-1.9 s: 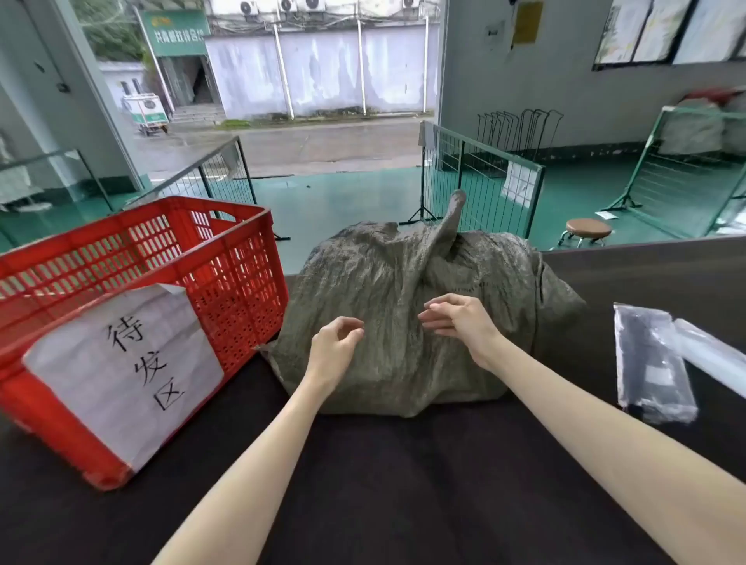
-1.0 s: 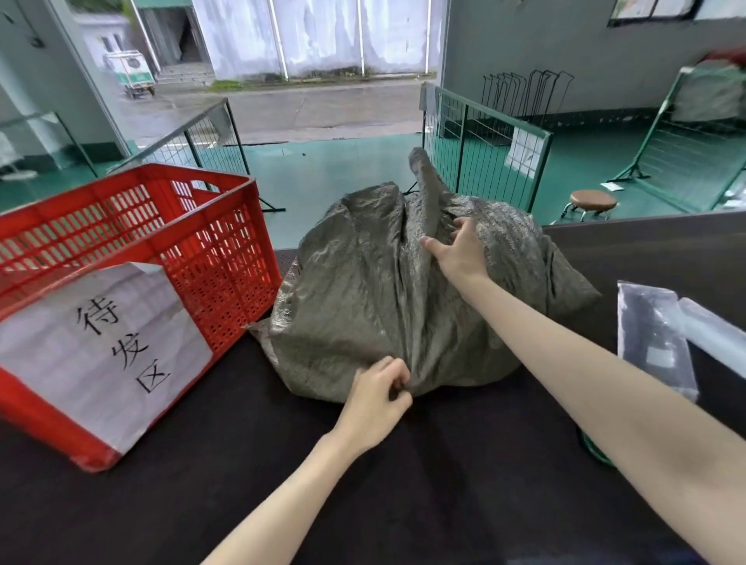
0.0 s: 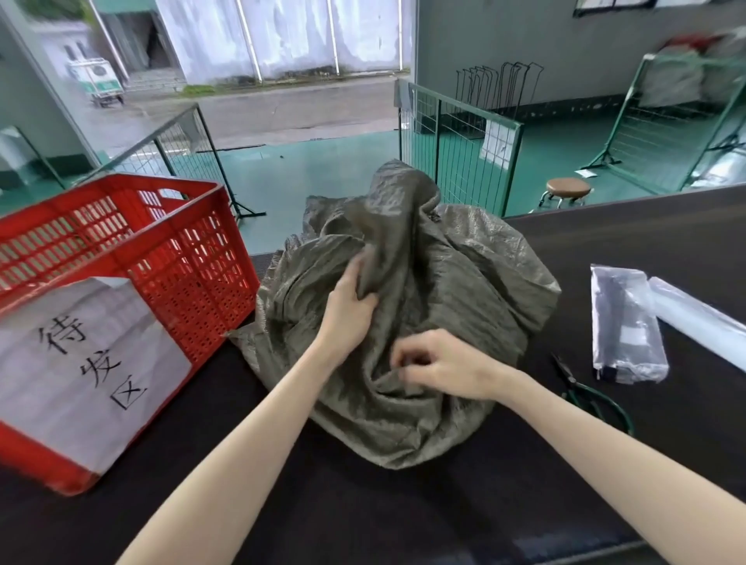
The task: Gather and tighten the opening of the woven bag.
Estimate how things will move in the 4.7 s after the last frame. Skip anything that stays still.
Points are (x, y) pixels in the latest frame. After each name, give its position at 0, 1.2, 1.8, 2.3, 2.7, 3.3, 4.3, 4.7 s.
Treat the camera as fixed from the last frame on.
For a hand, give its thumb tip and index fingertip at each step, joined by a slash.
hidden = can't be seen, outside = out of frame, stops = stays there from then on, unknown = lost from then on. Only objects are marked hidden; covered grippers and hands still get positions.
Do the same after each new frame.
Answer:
gray-green woven bag: (399, 317) (401, 328) (407, 341) (395, 388) (401, 387) (395, 387) (393, 372) (398, 363)
left hand: (374, 300)/(371, 252) (383, 391)/(374, 334) (235, 425)/(259, 408) (243, 374)/(267, 388) (333, 396)/(330, 403) (328, 368)/(373, 401) (379, 371)/(392, 378) (352, 340)/(388, 365)
right hand: (401, 374)/(397, 377) (474, 331)/(447, 308) (577, 329)/(557, 323) (537, 367)/(513, 366) (467, 355)/(486, 344) (358, 395)/(386, 379) (387, 401)/(405, 366) (357, 409)/(347, 390)

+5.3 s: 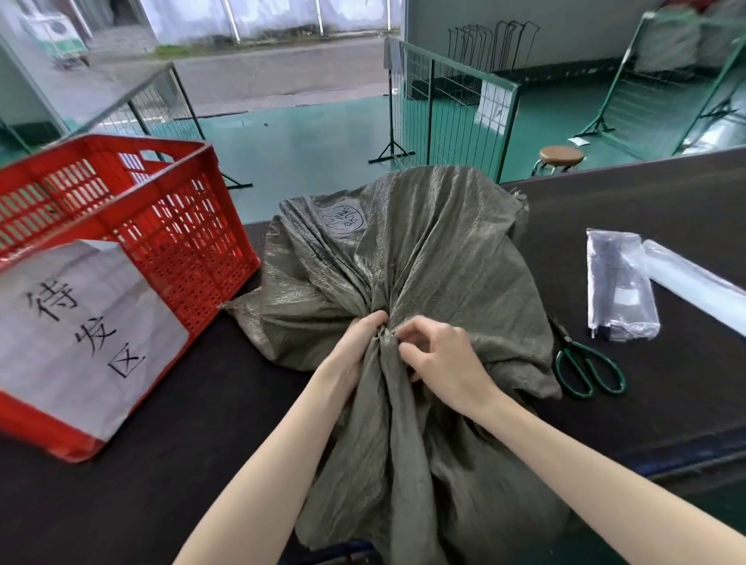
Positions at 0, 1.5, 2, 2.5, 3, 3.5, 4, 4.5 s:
gray-green woven bag: (402, 320) (406, 331) (406, 330) (404, 333) (406, 330) (409, 336) (404, 336) (413, 333)
left hand: (393, 312)/(398, 321) (419, 324)/(424, 330) (429, 320)/(439, 346) (419, 357)/(428, 346) (425, 340)/(442, 349) (433, 349)/(447, 356) (422, 347)/(427, 335) (428, 345)/(425, 335)
right hand: (400, 346)/(393, 344) (447, 355)/(483, 313) (417, 367)/(407, 344) (414, 367)/(437, 328) (444, 352)/(438, 338) (435, 339)/(420, 340) (453, 356)/(450, 353) (432, 404)/(423, 410)

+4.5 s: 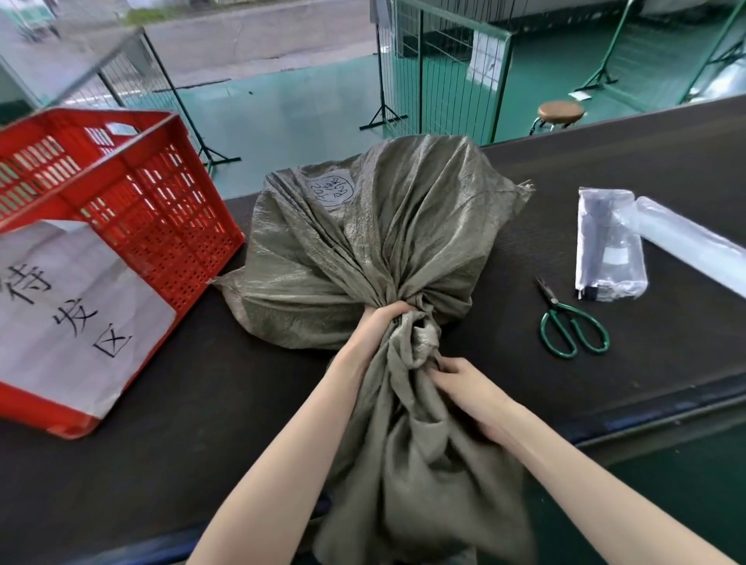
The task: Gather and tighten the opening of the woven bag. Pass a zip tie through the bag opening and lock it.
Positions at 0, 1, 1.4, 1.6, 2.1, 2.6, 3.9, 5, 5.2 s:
gray-green woven bag: (394, 301) (395, 304) (407, 302) (405, 300) (401, 304) (399, 306) (405, 308) (390, 315) (391, 316)
left hand: (410, 311)/(408, 302) (425, 301)/(440, 331) (420, 326)/(429, 315) (425, 317)/(424, 308) (419, 311)/(398, 292) (418, 308)/(392, 288) (432, 318)/(434, 312) (391, 352)/(397, 354) (386, 370)/(393, 370)
right hand: (412, 369)/(404, 375) (415, 406)/(392, 365) (432, 396)/(424, 373) (446, 370)/(444, 362) (579, 298)/(573, 296) (593, 294)/(610, 293) (473, 308)/(463, 304) (434, 330)/(422, 336) (391, 360)/(406, 364)

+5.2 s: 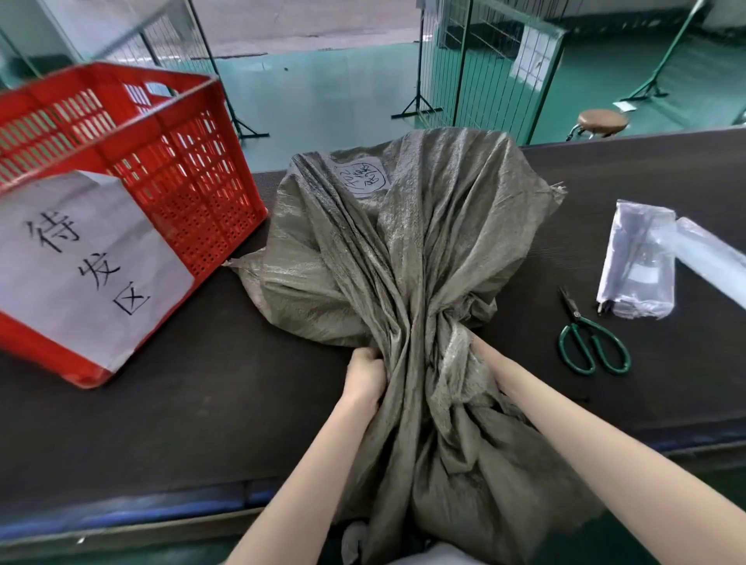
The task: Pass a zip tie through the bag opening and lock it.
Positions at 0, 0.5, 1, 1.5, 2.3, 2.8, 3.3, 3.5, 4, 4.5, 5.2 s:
gray-green woven bag: (408, 309) (419, 282) stops
black zip tie: hidden (484, 329) (484, 305) (505, 256) (439, 198) (443, 205) (441, 214) (434, 211) (423, 213) (424, 211) (415, 222)
left hand: (396, 363)/(403, 363) (326, 332)/(328, 332) (334, 295)/(331, 290) (381, 237)/(381, 242) (425, 213)/(421, 211) (431, 227)/(417, 218) (412, 238)/(415, 236) (410, 240)/(415, 228) (406, 243)/(408, 218) stops
right hand: (405, 353)/(419, 359) (496, 345)/(487, 345) (499, 296)/(509, 293) (510, 245)/(509, 243) (440, 192)/(433, 200) (432, 203)/(435, 214) (457, 182)/(444, 194) (463, 190)/(432, 188) (438, 202)/(438, 205) (439, 201)/(439, 203) (422, 221)/(423, 219)

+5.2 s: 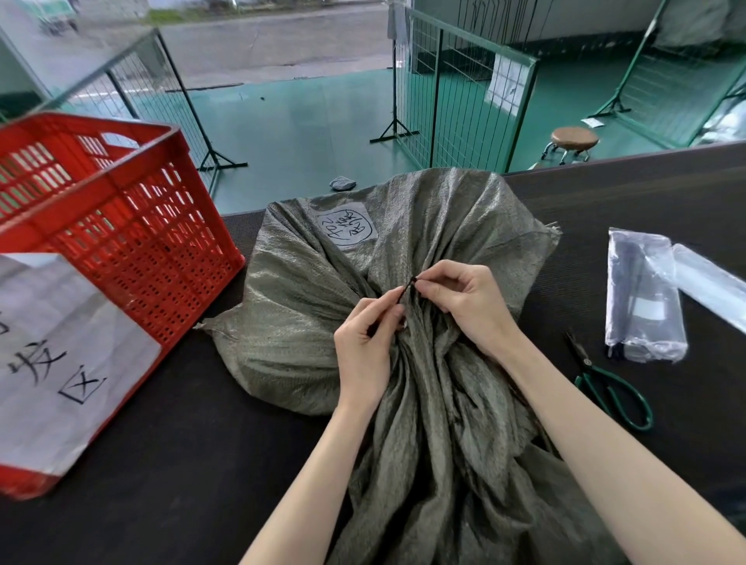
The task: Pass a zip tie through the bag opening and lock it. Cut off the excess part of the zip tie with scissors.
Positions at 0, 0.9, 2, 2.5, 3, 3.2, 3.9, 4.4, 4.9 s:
gray-green woven bag: (414, 328) (414, 328) (410, 339) (407, 339) (414, 340) (411, 341) (411, 340) (415, 340) (402, 348)
black zip tie: (408, 288) (416, 283) (452, 267) (409, 262) (361, 264) (374, 264) (360, 262) (356, 263) (342, 302)
green-handled scissors: (605, 383) (605, 383) (605, 383) (605, 383) (605, 383) (605, 394) (605, 390) (613, 400) (591, 418)
left hand: (398, 307)/(400, 286) (409, 304)/(411, 296) (411, 336)/(406, 331) (410, 341)/(409, 336) (404, 341)/(405, 338) (403, 340)/(405, 338) (403, 342)/(405, 339) (402, 331)/(399, 347) (371, 306)/(371, 338)
right hand: (416, 285)/(417, 285) (414, 260)/(427, 290) (509, 158)/(509, 210) (515, 192)/(513, 244) (581, 338)/(580, 348) (600, 379)/(601, 379) (601, 420)/(623, 400) (607, 422)/(607, 399) (524, 386)/(524, 366)

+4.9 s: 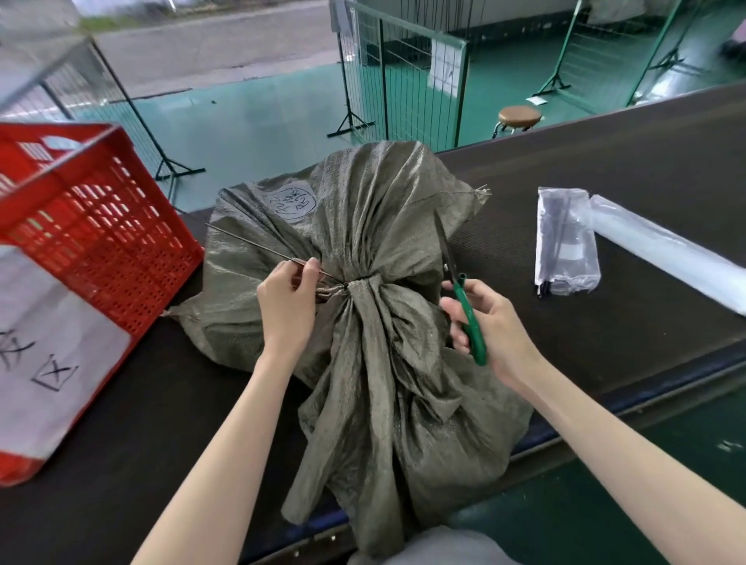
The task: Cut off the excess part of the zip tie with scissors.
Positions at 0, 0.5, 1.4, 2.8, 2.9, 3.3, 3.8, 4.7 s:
black zip tie: (283, 256) (255, 270) (247, 296) (245, 323) (243, 324) (218, 321) (251, 315) (328, 327)
green-handled scissors: (462, 297) (364, 330) (348, 338) (336, 335) (335, 337) (333, 345) (383, 322) (498, 327)
left hand: (310, 257)/(314, 286) (287, 262)/(304, 281) (277, 281)/(298, 297) (278, 302)/(297, 316) (277, 303)/(297, 319) (243, 306)/(267, 321) (277, 305)/(297, 328) (359, 329)/(368, 342)
right hand: (440, 304)/(442, 291) (391, 307)/(358, 318) (369, 292)/(323, 343) (346, 303)/(324, 339) (343, 310)/(325, 339) (332, 329)/(329, 348) (383, 299)/(381, 310) (508, 337)/(502, 313)

